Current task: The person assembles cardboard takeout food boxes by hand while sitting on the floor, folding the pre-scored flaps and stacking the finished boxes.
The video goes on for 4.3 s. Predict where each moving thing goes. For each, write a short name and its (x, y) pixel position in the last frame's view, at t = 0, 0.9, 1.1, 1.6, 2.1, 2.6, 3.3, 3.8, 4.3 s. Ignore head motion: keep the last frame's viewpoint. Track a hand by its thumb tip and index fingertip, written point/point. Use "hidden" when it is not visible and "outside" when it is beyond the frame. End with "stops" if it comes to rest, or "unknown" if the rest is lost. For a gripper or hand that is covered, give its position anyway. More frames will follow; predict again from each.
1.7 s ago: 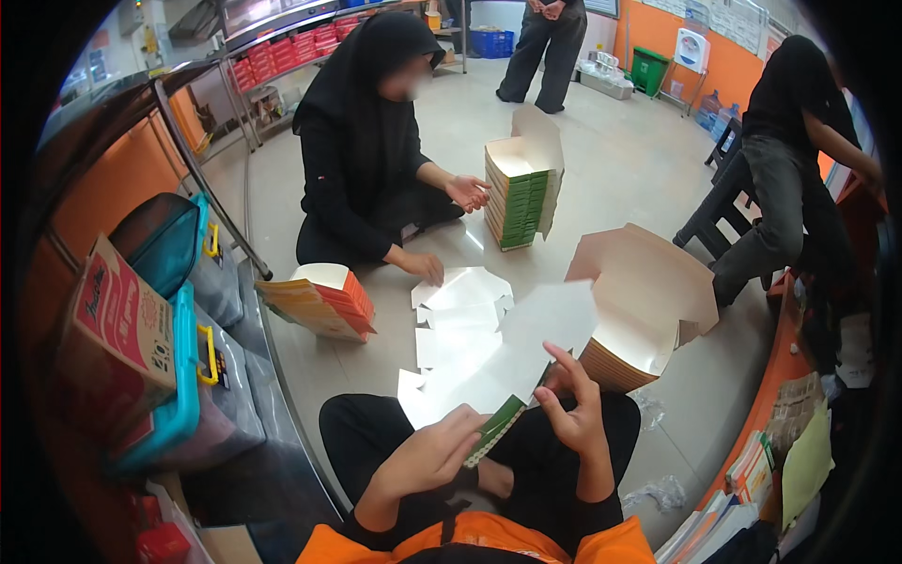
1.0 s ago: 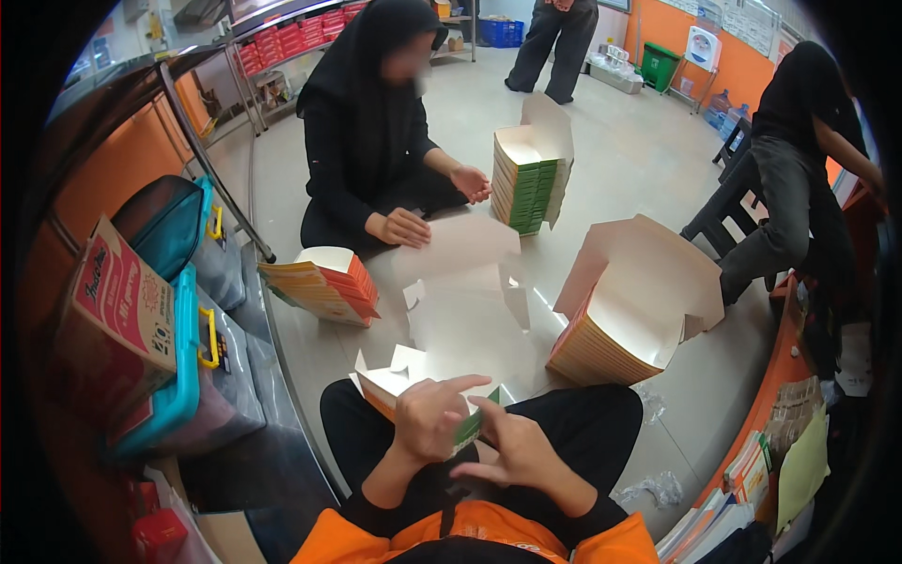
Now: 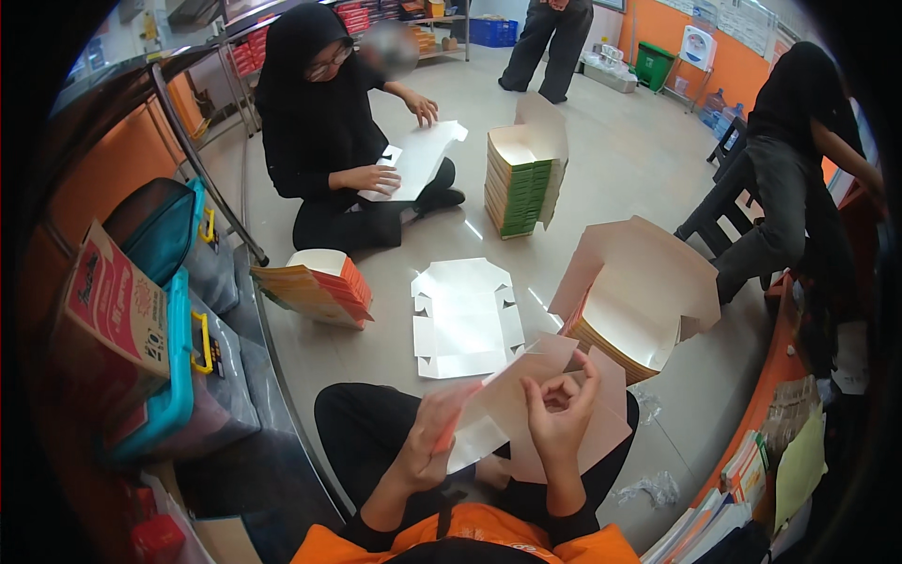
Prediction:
yellow, orange and green takeout box: (524, 405) (506, 406) (505, 418) (514, 415) (511, 404) (471, 381) (525, 393) (608, 312) (658, 285)
left hand: (451, 429)/(463, 386) (440, 430)/(430, 381) (440, 451)/(432, 405) (463, 438)/(471, 407) (469, 425)/(457, 377) (462, 446)/(449, 408) (516, 453)/(486, 422) (522, 301)/(509, 274) (605, 273)/(587, 275)
right hand: (522, 383)/(571, 350) (500, 400)/(544, 355) (525, 412)/(513, 384) (504, 401)/(489, 392) (480, 415)/(468, 420) (596, 400)/(536, 390) (531, 412)/(525, 379) (643, 411)/(668, 390) (682, 354)/(683, 347)

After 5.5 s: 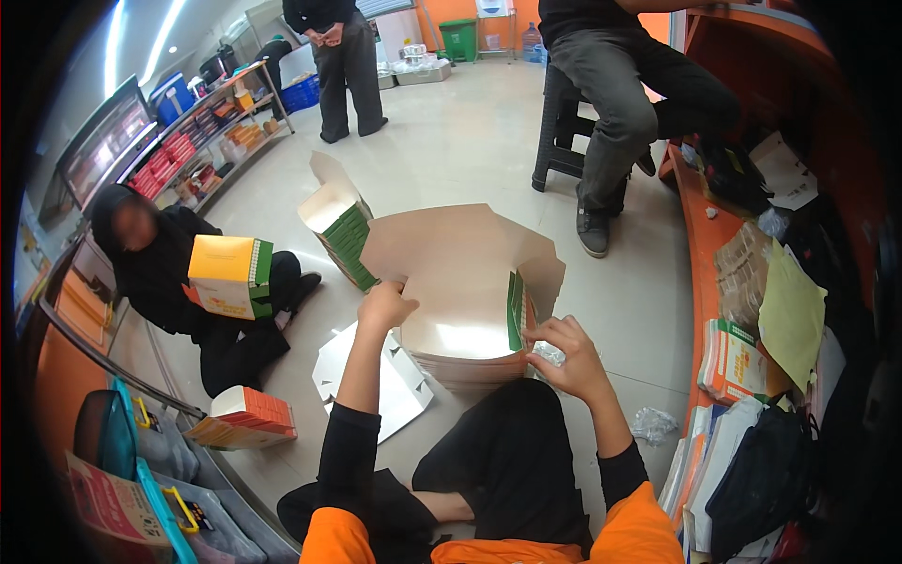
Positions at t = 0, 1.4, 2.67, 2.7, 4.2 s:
yellow, orange and green takeout box: (381, 384) (381, 384) (381, 384) (381, 384) (349, 389)
left hand: (411, 302)/(402, 293) (473, 274)/(443, 278) (407, 276)/(409, 307) (407, 276)/(409, 306) (353, 427)/(329, 437)
right hand: (532, 355)/(530, 336) (538, 296)/(539, 301) (529, 287)/(535, 303) (529, 287)/(535, 302) (375, 427)/(377, 419)

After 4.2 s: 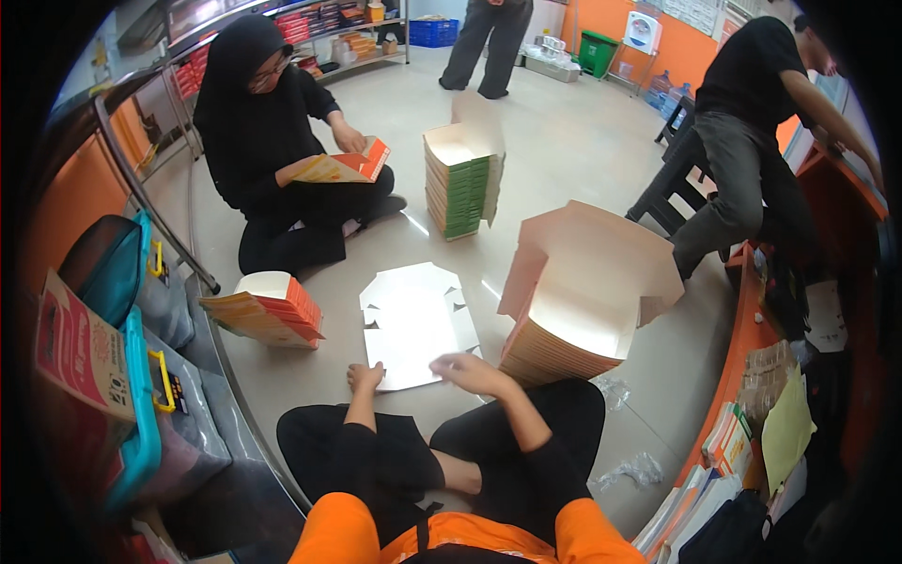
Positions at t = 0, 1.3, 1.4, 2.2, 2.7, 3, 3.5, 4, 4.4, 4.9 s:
yellow, orange and green takeout box: (417, 324) (418, 309) (417, 308) (440, 347) (443, 378) (450, 377) (425, 376) (383, 350) (493, 381) (445, 388)
left hand: (378, 362)/(346, 362) (400, 339)/(391, 335) (404, 339)/(392, 338) (377, 395)/(352, 370) (417, 383)/(416, 362) (438, 404)/(430, 364) (443, 416)/(438, 383) (466, 455)/(460, 410) (446, 457)/(456, 433) (423, 431)/(433, 409)
right hand: (432, 372)/(430, 365) (457, 338)/(462, 331) (454, 335)/(460, 330) (474, 383)/(472, 402) (515, 434)/(494, 390) (504, 448)/(482, 435) (497, 445)/(477, 428) (455, 475)/(455, 421) (528, 395)/(530, 362) (471, 440)/(475, 426)

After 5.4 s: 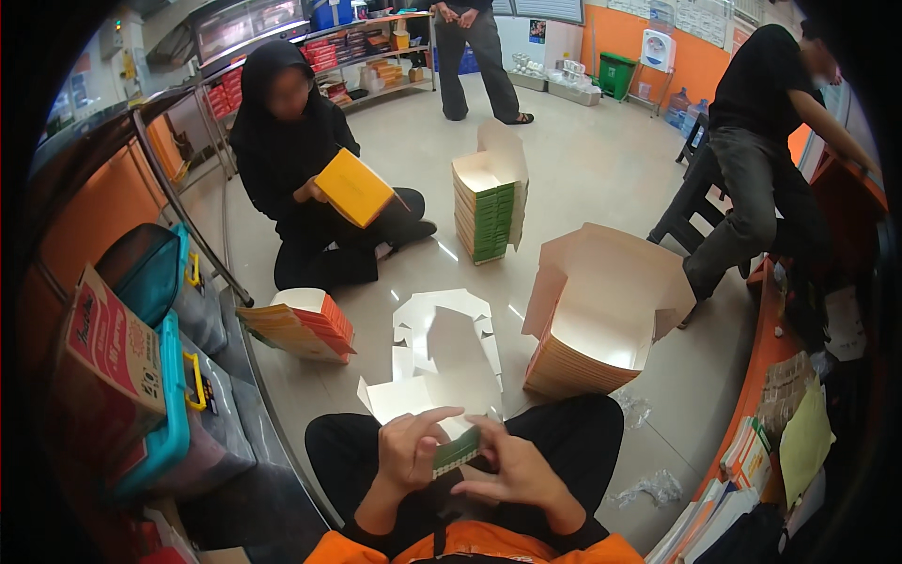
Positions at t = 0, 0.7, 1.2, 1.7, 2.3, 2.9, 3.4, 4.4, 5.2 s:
yellow, orange and green takeout box: (437, 409) (488, 399) (521, 413) (521, 410) (507, 401) (514, 399) (597, 300) (609, 292) (615, 293)
left hand: (439, 432)/(457, 412) (409, 421)/(403, 387) (470, 458)/(474, 419) (470, 446)/(453, 397) (465, 450)/(444, 411) (479, 441)/(452, 398) (528, 315)/(528, 305) (561, 297)/(545, 294) (661, 324)/(628, 324)
right hand: (461, 472)/(469, 425) (486, 447)/(482, 428) (503, 410)/(496, 390) (478, 442)/(483, 412) (505, 427)/(520, 400) (481, 432)/(493, 399) (648, 381)/(661, 362) (648, 367)/(655, 356) (651, 374)/(651, 370)

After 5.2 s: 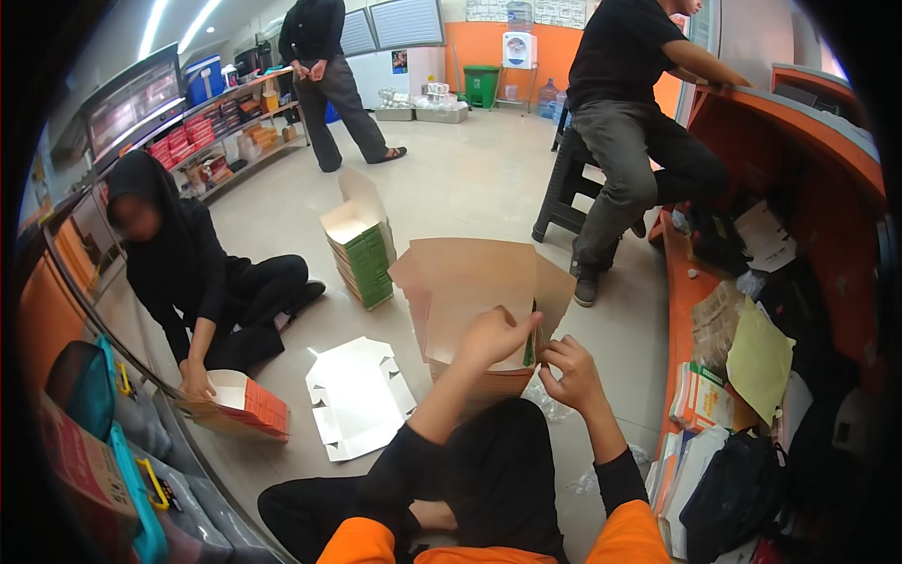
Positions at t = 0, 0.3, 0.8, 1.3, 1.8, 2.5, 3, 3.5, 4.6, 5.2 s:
left hand: (535, 317)/(505, 326) (534, 314)/(522, 308) (527, 313)/(520, 308) (529, 317)/(521, 314) (530, 317)/(526, 317) (408, 283)/(411, 295) (425, 290)/(425, 309) (429, 292)/(428, 313) (335, 433)/(303, 432) (355, 426)/(330, 428)
right hand: (543, 366)/(541, 362) (538, 328)/(545, 323) (532, 314)/(539, 317) (534, 315)/(538, 317) (536, 320)/(541, 323) (530, 290)/(521, 312) (533, 293)/(536, 305) (534, 302)/(536, 310) (385, 431)/(384, 436) (403, 414)/(414, 398)

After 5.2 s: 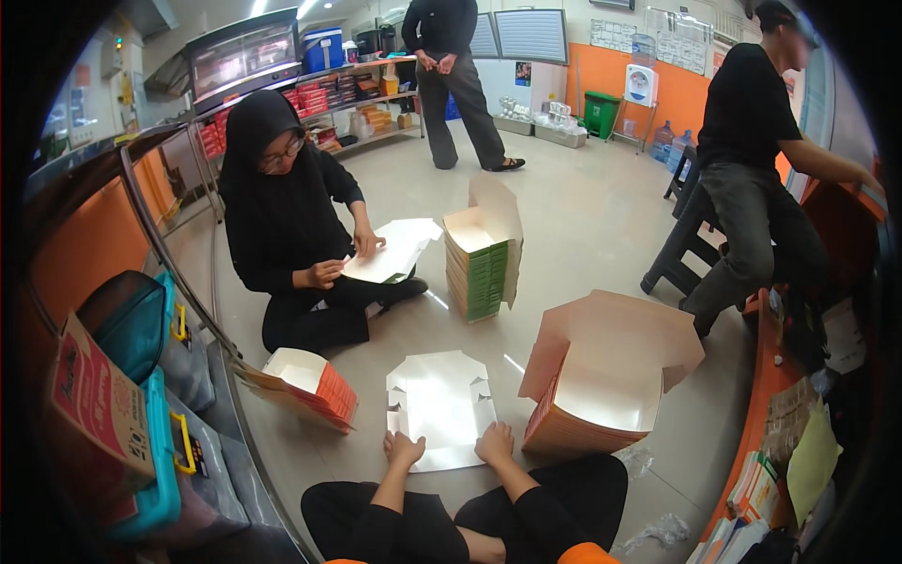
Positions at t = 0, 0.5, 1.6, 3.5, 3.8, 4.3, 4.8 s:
yellow, orange and green takeout box: (441, 410) (439, 412) (457, 447) (511, 487) (474, 510) (454, 521) (445, 500)
left hand: (423, 439)/(394, 433) (407, 422)/(401, 422) (462, 487)/(459, 464) (455, 559)/(457, 549) (461, 562)/(466, 551) (436, 551)/(446, 548) (384, 501)/(355, 472)
right hand: (477, 439)/(491, 425) (470, 428)/(476, 423) (484, 480)/(471, 472) (503, 519)/(508, 491) (491, 549)/(492, 525) outside/(477, 549) (470, 551)/(468, 518)

